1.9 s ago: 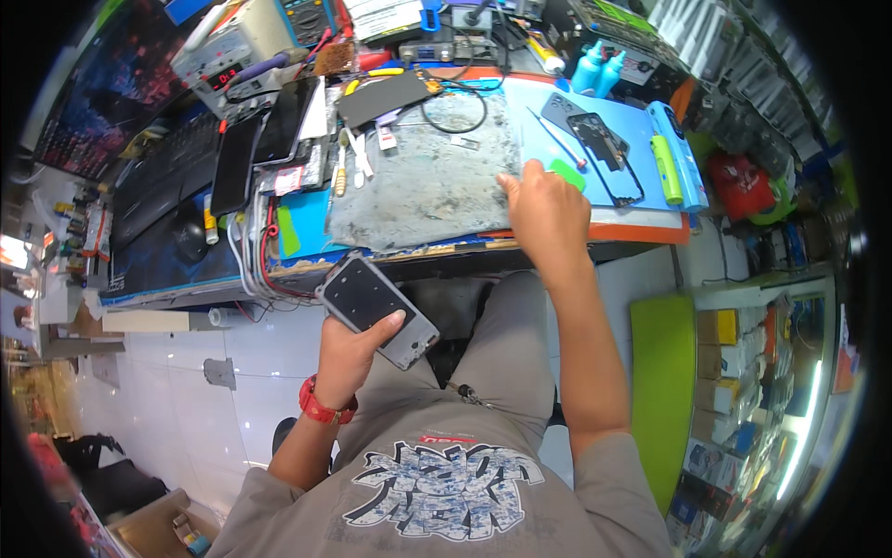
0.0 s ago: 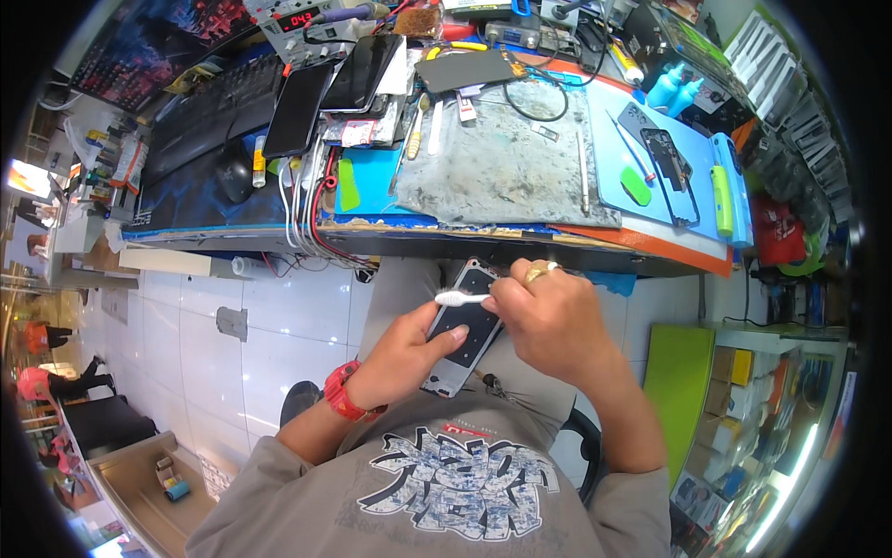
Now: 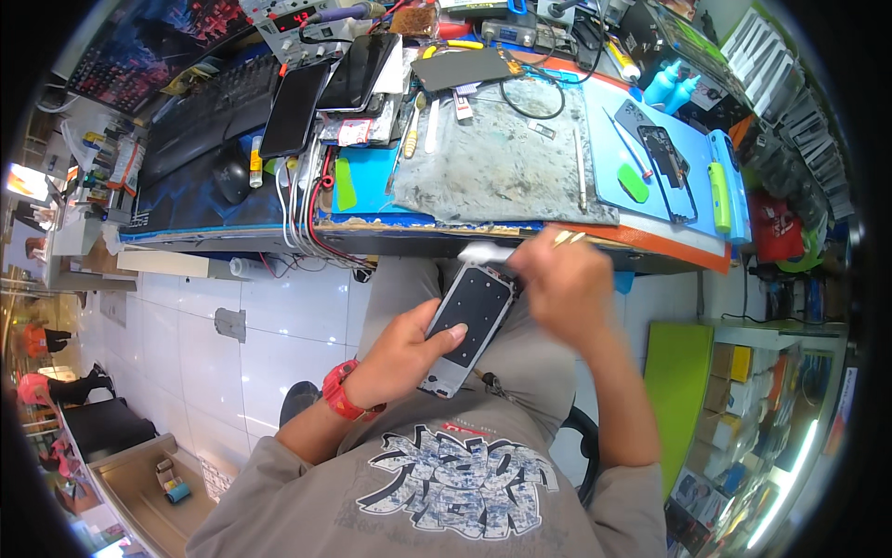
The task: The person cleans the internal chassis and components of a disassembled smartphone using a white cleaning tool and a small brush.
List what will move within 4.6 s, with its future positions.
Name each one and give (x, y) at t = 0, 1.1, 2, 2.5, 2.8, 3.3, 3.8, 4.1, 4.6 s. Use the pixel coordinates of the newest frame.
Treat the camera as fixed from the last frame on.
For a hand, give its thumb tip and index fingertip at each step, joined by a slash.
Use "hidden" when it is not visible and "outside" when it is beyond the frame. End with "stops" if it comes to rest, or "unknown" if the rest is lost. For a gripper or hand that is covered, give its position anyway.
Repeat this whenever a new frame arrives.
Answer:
silver phone chassis with black panel: (466, 328) (471, 338) (473, 284) (478, 257) (470, 249) (457, 237) (463, 242) (455, 244) (460, 264)
white toothbrush: (505, 257) (570, 244) (533, 310) (525, 319) (530, 320) (524, 304) (507, 317) (502, 323) (544, 309)
left hand: (464, 332)/(471, 315) (467, 338)/(474, 331) (471, 291)/(479, 266) (478, 264)/(485, 238) (472, 254)/(479, 230) (461, 245)/(466, 231) (467, 250)/(472, 237) (460, 249)/(464, 233) (463, 281)/(462, 249)
right hand: (514, 280)/(526, 283) (565, 261)/(568, 268) (548, 295)/(551, 298) (536, 310)/(540, 312) (536, 315)/(541, 315) (531, 301)/(543, 303) (528, 305)/(545, 310) (515, 318)/(531, 322) (517, 304)/(508, 302)

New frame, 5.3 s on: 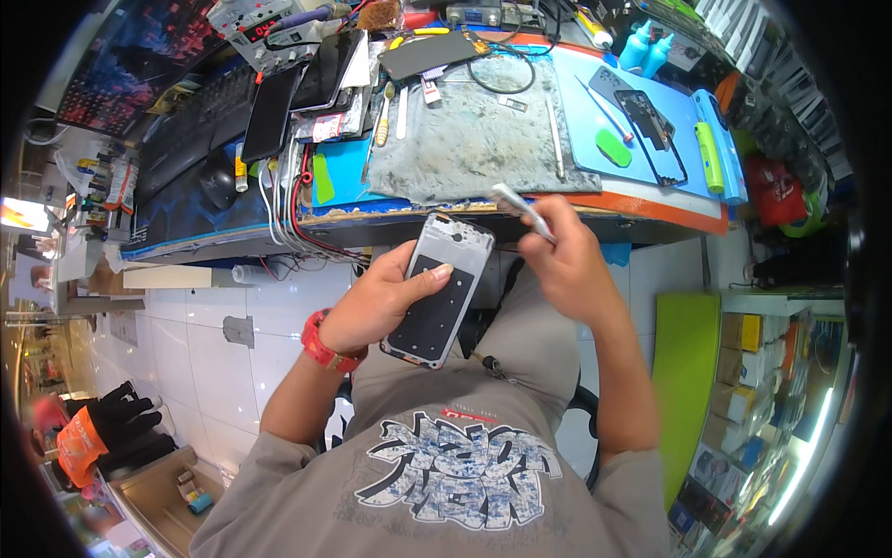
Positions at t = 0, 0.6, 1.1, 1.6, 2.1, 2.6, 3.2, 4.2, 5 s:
silver phone chassis with black panel: (438, 290) (458, 311) (460, 321) (459, 326) (461, 333) (450, 302) (396, 278) (375, 279) (376, 282)
white toothbrush: (532, 218) (491, 242) (489, 270) (548, 242) (483, 290) (574, 251) (485, 157) (484, 211) (472, 179)
left hand: (455, 278)/(463, 260) (466, 290)/(472, 269) (474, 300)/(485, 286) (472, 302)/(483, 292) (477, 316)/(488, 296) (459, 286)/(463, 262) (394, 256)/(401, 236) (372, 256)/(379, 241) (373, 258)/(380, 244)
right hand: (508, 243)/(520, 247) (510, 249)/(525, 255) (520, 254)/(533, 258) (558, 240)/(571, 250) (496, 275)/(530, 277) (549, 249)/(570, 256) (501, 157)/(509, 156) (506, 197)/(520, 200) (489, 179)/(499, 179)

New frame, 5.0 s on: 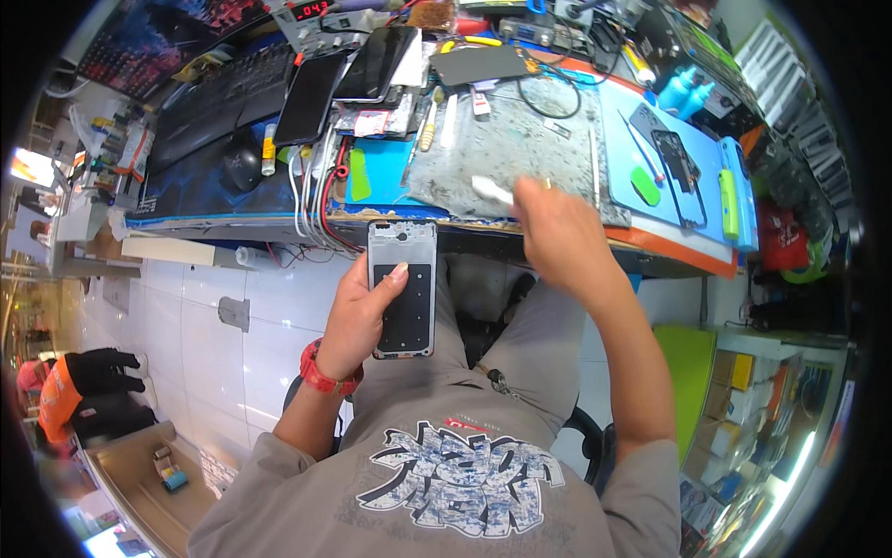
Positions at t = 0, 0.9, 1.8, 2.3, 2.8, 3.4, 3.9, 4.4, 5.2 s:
silver phone chassis with black panel: (403, 289) (413, 288) (474, 312) (473, 318) (464, 324) (461, 319) (471, 301) (468, 283) (457, 265)
white toothbrush: (510, 198) (523, 192) (575, 258) (587, 277) (584, 283) (565, 282) (536, 306) (526, 296) (549, 328)
left hand: (404, 265)/(410, 250) (414, 268)/(421, 251) (482, 290)/(489, 269) (482, 297)/(489, 281) (474, 301)/(482, 287) (470, 301)/(477, 284) (481, 284)/(485, 258) (473, 265)/(481, 242) (460, 244)/(465, 226)
right hand: (527, 201)/(536, 201) (526, 222)/(532, 222) (580, 266)/(583, 263) (591, 285)/(593, 286) (587, 294)/(591, 296) (570, 290)/(573, 292) (547, 299)/(549, 300) (542, 304)/(545, 302) (553, 338)/(558, 335)

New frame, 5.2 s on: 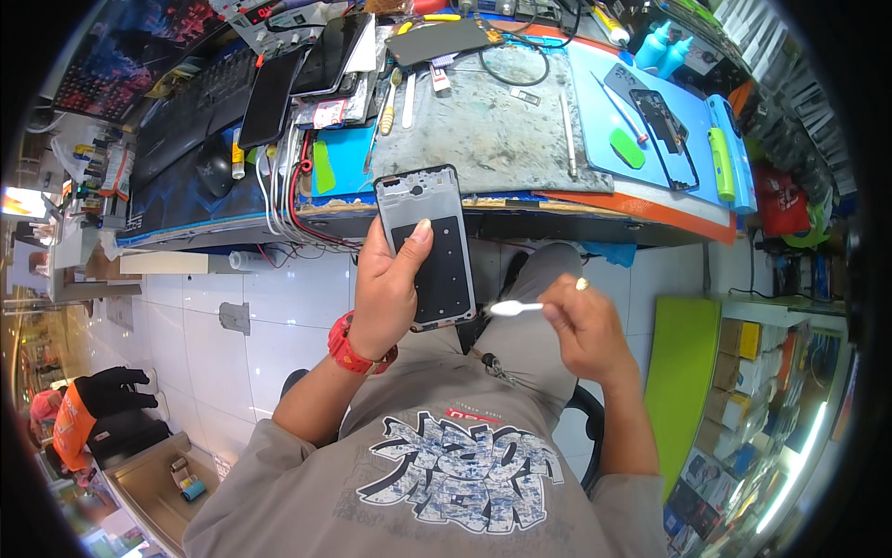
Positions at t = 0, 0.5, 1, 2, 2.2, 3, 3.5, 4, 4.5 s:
silver phone chassis with black panel: (425, 248) (430, 247) (426, 243) (430, 248) (432, 250) (432, 244) (433, 238) (414, 236) (405, 237)
white toothbrush: (532, 307) (502, 324) (567, 285) (527, 281) (534, 281) (549, 264) (496, 301) (503, 330) (534, 325)
left hand: (425, 227)/(431, 207) (423, 224)/(430, 207) (411, 217)/(424, 206) (406, 233)/(419, 213) (410, 236)/(421, 216) (415, 231)/(424, 215) (414, 228)/(418, 206) (392, 223)/(399, 201) (378, 225)/(391, 207)
right hand: (537, 317)/(543, 314) (515, 314)/(531, 313) (570, 283)/(577, 293) (514, 292)/(498, 293) (517, 292)/(502, 294) (548, 277)/(554, 277) (510, 310)/(517, 303) (506, 335)/(511, 332) (537, 333)/(541, 334)

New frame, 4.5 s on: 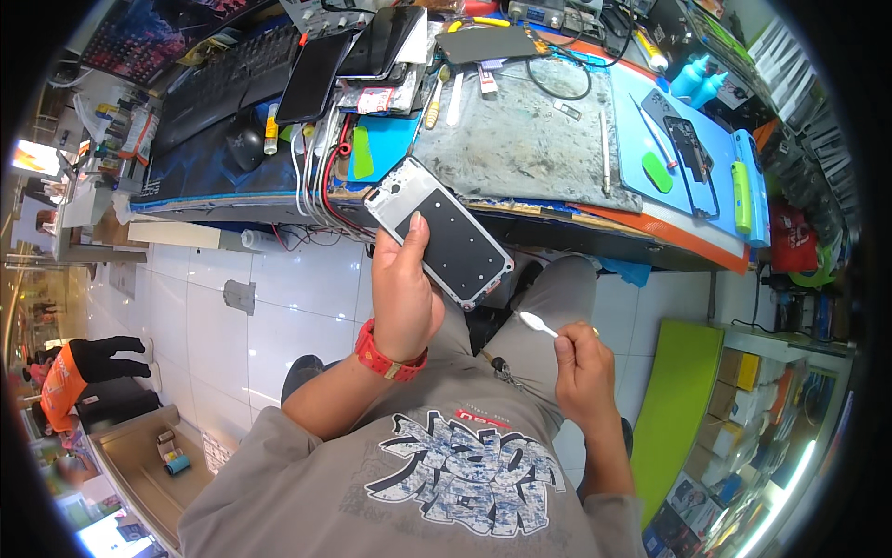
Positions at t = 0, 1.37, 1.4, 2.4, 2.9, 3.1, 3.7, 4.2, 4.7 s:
silver phone chassis with black panel: (439, 232) (490, 302) (491, 298) (495, 293) (495, 296) (495, 296) (466, 261) (473, 292) (463, 291)
white toothbrush: (552, 332) (566, 252) (564, 251) (520, 314) (549, 293) (607, 251) (569, 332) (612, 219) (579, 225)
left hand: (414, 217)/(427, 200) (485, 314)/(493, 301) (487, 310)/(494, 298) (488, 303)/(496, 280) (488, 306)/(496, 285) (489, 303)/(497, 284) (450, 256)/(486, 253) (463, 284)/(503, 293) (450, 287)/(495, 293)
right hand: (554, 340)/(558, 341) (549, 267)/(551, 273) (549, 271)/(554, 276) (542, 298)/(568, 312) (563, 285)/(579, 298) (588, 263)/(603, 281) (560, 337)/(567, 346) (603, 229)/(607, 242) (569, 248)/(582, 255)

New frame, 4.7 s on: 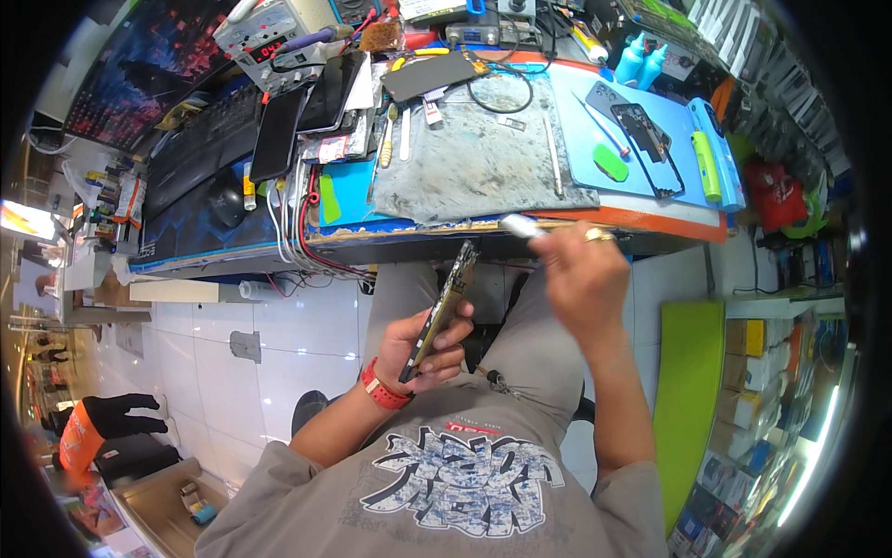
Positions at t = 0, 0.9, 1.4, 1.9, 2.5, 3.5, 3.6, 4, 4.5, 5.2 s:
silver phone chassis with black panel: (439, 312) (437, 182) (437, 173) (444, 167) (437, 171) stops
white toothbrush: (537, 233) (665, 270) (676, 212) (660, 182) (696, 216) (506, 388) (505, 388) (511, 384) (542, 348) (577, 306)
black phone midframe: (647, 146) (647, 146) (647, 146) (647, 146) (660, 150) (462, 318) (462, 321) (463, 327) (460, 331) (471, 330)
left hand: (426, 310)/(470, 310) (435, 195)/(423, 170) (435, 185)/(428, 149) (434, 179)/(424, 144) (420, 220)/(416, 195) (459, 337)/(457, 285) (459, 338)/(456, 287) (458, 336)/(456, 283) (455, 339)/(472, 301) (458, 325)/(492, 311)
right hand: (531, 256)/(545, 260) (645, 268)/(647, 285) (663, 213)/(670, 216) (657, 190)/(662, 193) (678, 215)/(677, 219) (485, 396)/(493, 387) (484, 398)/(492, 389) (485, 395)/(492, 381) (541, 371)/(531, 355) (576, 317)/(574, 312)

